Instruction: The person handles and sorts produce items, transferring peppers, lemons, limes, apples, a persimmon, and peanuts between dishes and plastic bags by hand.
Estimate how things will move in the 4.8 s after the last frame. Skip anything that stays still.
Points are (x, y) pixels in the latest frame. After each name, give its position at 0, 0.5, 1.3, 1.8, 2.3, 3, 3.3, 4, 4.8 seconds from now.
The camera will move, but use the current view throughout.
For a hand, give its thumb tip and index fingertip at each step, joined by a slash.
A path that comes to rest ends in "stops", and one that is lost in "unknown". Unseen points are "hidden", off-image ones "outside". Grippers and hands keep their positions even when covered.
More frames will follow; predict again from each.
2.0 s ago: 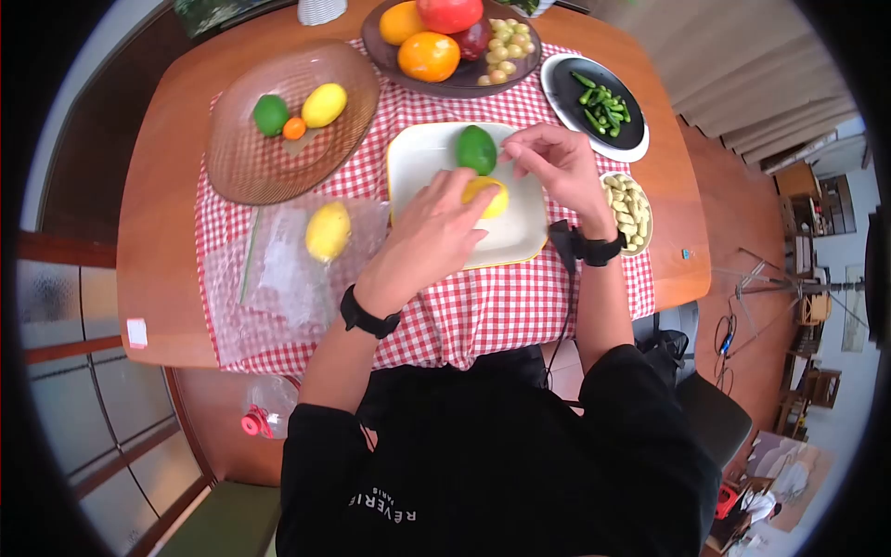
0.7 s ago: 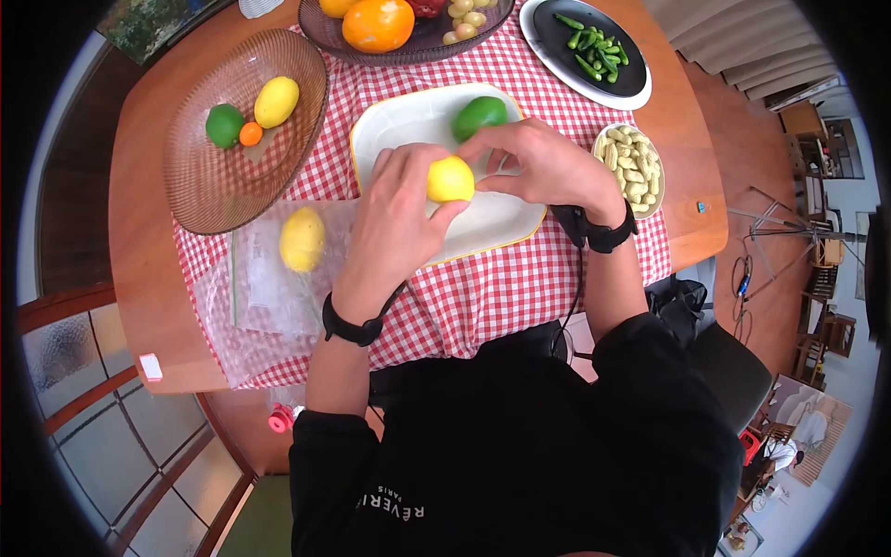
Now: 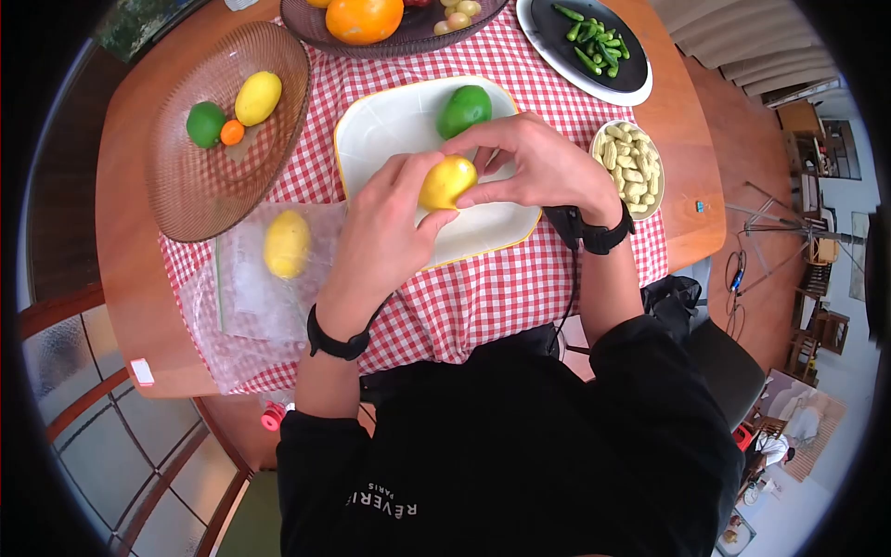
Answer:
yellow lemon: (447, 182) (449, 181) (448, 186) (445, 177) (454, 173) (455, 183) (477, 167) (438, 186) (313, 287)
clear zip bag: (283, 272) (283, 272) (283, 272) (283, 272) (283, 272) (283, 272) (283, 272) (301, 267) (278, 287)
left hand: (448, 214)/(444, 160) (432, 212)/(454, 169) (442, 214)/(429, 186) (443, 207)/(427, 166) (444, 201)/(431, 164) (431, 195)/(429, 178) (372, 223)/(364, 189) (291, 205)/(288, 194) (297, 230)/(293, 216)
right hand: (464, 205)/(445, 160) (473, 200)/(444, 151) (468, 202)/(452, 166) (475, 152)/(452, 124) (469, 196)/(443, 148) (467, 203)/(441, 157) (492, 187)/(463, 132) (465, 206)/(437, 152) (342, 299)/(302, 264)

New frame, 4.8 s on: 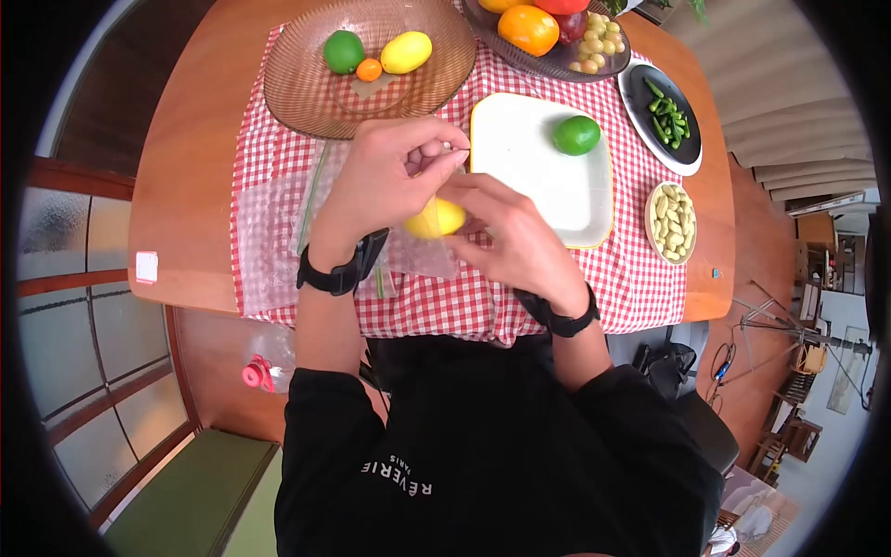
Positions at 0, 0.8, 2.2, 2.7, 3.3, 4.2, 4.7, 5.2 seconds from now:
yellow lemon: (434, 217) hidden (351, 198) (355, 164) (351, 167) (353, 175) stops
green lime: (575, 135) (575, 135) (572, 143) (569, 140) (567, 144) (533, 171) stops
clear zip bag: (390, 209) (382, 219) (339, 203) (346, 191) (362, 174) stops
left hand: (455, 159)/(459, 146) (432, 169)/(439, 156) (366, 249)/(379, 214) (379, 186)/(383, 143) (390, 218)/(394, 204) (536, 187)/(544, 150) (541, 198)/(562, 164) (543, 179)/(544, 152)
right hand: (455, 238)/(436, 192) (428, 226)/(406, 206) (595, 151)/(597, 118) (596, 150)/(596, 125) (589, 157)/(592, 127) (569, 192)/(565, 159) (569, 189)/(571, 173) (566, 200)/(564, 159)

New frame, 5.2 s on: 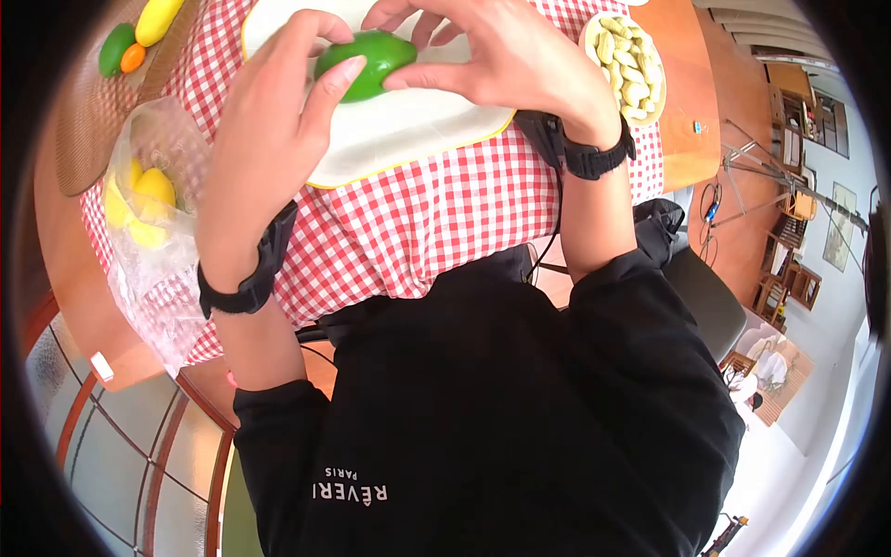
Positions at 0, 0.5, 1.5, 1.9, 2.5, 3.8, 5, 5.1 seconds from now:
green lime: (365, 65) (370, 65) (370, 56) (383, 57) (391, 65) (402, 27) (338, 7) (202, 148)
clear zip bag: (156, 188) (156, 188) (156, 188) (156, 188) (156, 188) (156, 188) (150, 197) (143, 210)
left hand: (357, 67)/(349, 25) (356, 79)/(344, 32) (362, 94)/(366, 25) (362, 96)/(357, 27) (358, 100)/(368, 32) (362, 92)/(365, 59) (183, 238)/(173, 247) (159, 257)/(154, 262)
right hand: (402, 85)/(379, 20) (406, 79)/(366, 16) (413, 66)/(395, 21) (412, 78)/(390, 22) (421, 79)/(406, 40) (431, 52)/outside (390, 54)/outside (285, 161)/(245, 55)

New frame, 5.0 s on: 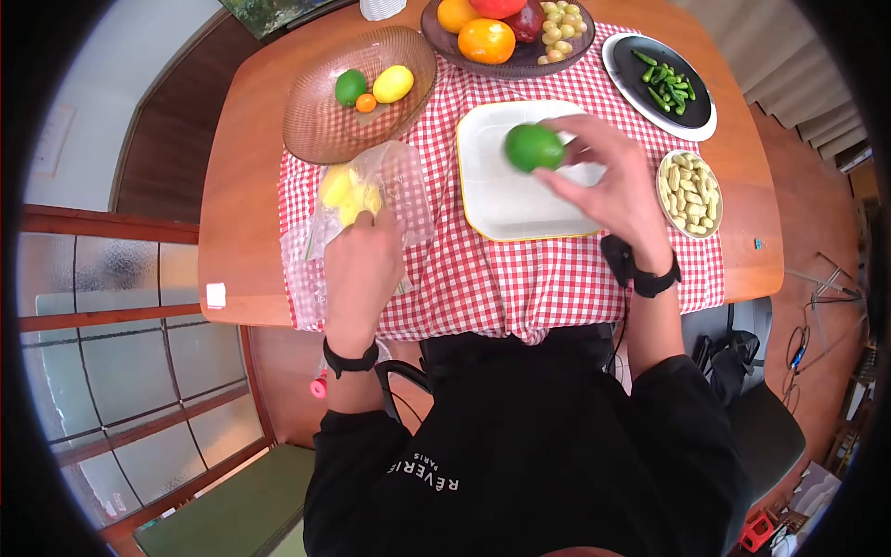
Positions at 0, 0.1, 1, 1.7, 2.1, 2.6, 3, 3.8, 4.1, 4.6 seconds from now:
green lime: (533, 148) (487, 173) (388, 225) (396, 229) (396, 229) (396, 229) (396, 229) (357, 218) (385, 218) (385, 218)
clear zip bag: (373, 196) (371, 199) (363, 212) (372, 214) (367, 212) (367, 212) (369, 210) (354, 205) (368, 201) (367, 206)
green lime: (351, 88) (351, 88) (351, 88) (351, 88) (351, 88) (351, 88) (351, 88) (351, 88) (351, 88) (395, 94)
left hand: (395, 227)/(384, 229) (382, 225)/(374, 227) (397, 247)/(393, 244) (416, 246)/(415, 219) (471, 191)/(481, 174) (480, 208)/(483, 196) (340, 243)/(317, 209) (375, 223)/(365, 197) (393, 218)/(381, 169) (397, 98)/(381, 76)
right hand: (545, 170)/(548, 128) (497, 199)/(493, 150) (425, 220)/(399, 208) (581, 159)/(546, 146) (628, 119)/(606, 115) (631, 109)/(615, 99) (645, 112)/(638, 99) stops

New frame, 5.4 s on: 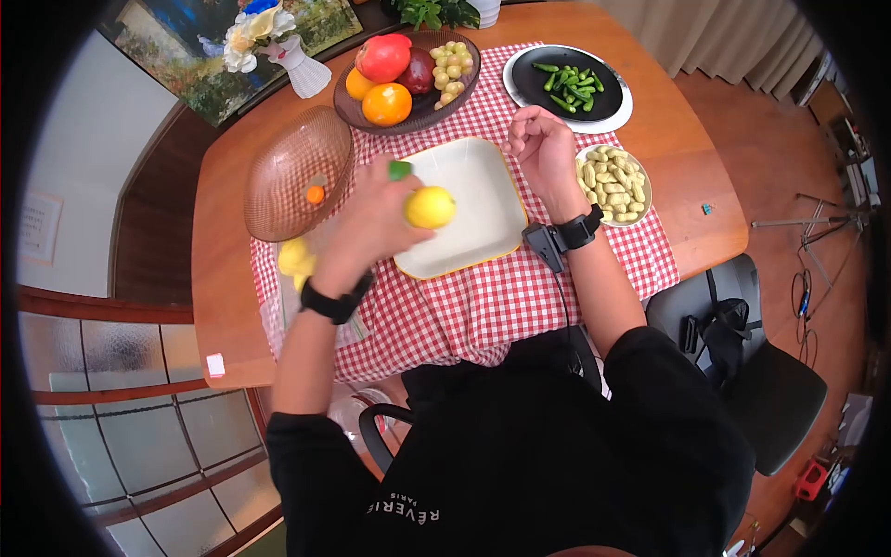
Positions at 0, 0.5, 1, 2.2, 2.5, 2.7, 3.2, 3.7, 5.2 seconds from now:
yellow lemon: (429, 207) (461, 208) (466, 209) (456, 187) (450, 194) (460, 185) stops
green lime: (400, 171) (435, 181) (428, 186) stops
small orange kumquat: (315, 195) (315, 195) (318, 197) (430, 217) (433, 221) (433, 221) (429, 222) (426, 212) (432, 218)
left hand: (425, 236)/(419, 188) (455, 227)/(446, 175) (317, 205)/(325, 194) (434, 231)/(435, 216) (438, 235)/(440, 218) (435, 235)/(439, 220) (435, 241)/(442, 218) (426, 226)/(431, 210) (433, 242)/(440, 220)
right hand: (527, 129)/(516, 115) (524, 129)/(511, 117) (526, 124)/(514, 116) (458, 192)/(451, 167) (453, 182)/(449, 158) (451, 188)/(449, 179) (440, 198)/(440, 193) (451, 226)/(438, 212) (474, 166)/(446, 149)

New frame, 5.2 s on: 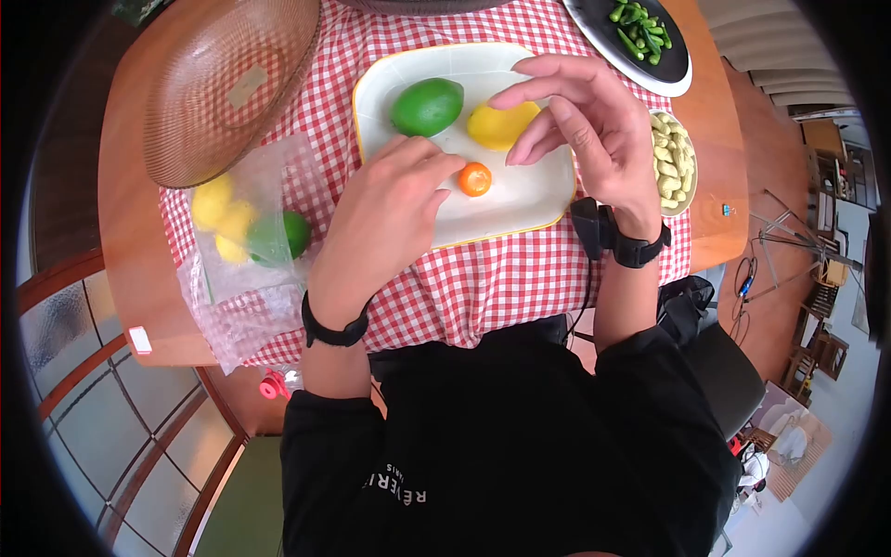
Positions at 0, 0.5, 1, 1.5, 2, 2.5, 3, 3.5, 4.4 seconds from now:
yellow lemon: (503, 124) (505, 122) (501, 134) (504, 109) (500, 100) (504, 98) stops
green lime: (427, 107) (429, 105) (422, 95) (428, 105) (420, 102) (443, 142) (454, 146) (470, 157) (457, 154)
small orange kumquat: (475, 178) (518, 151) stops
left hand: (444, 197)/(461, 165) (430, 161)/(440, 125) (426, 157)/(440, 119) (440, 167)/(451, 125) (442, 163)/(446, 115) (444, 176)/(439, 124) (457, 168)/(453, 130) (458, 195)/(465, 152) (442, 193)/(448, 138)
right hand: (558, 106)/(521, 64) (549, 110)/(533, 96) (509, 154)/(492, 117) (513, 114)/(513, 91) (518, 126)/(506, 97) (519, 124)/(510, 92) (485, 166)/(470, 125) (480, 187)/(474, 123) (497, 156)/(498, 146)

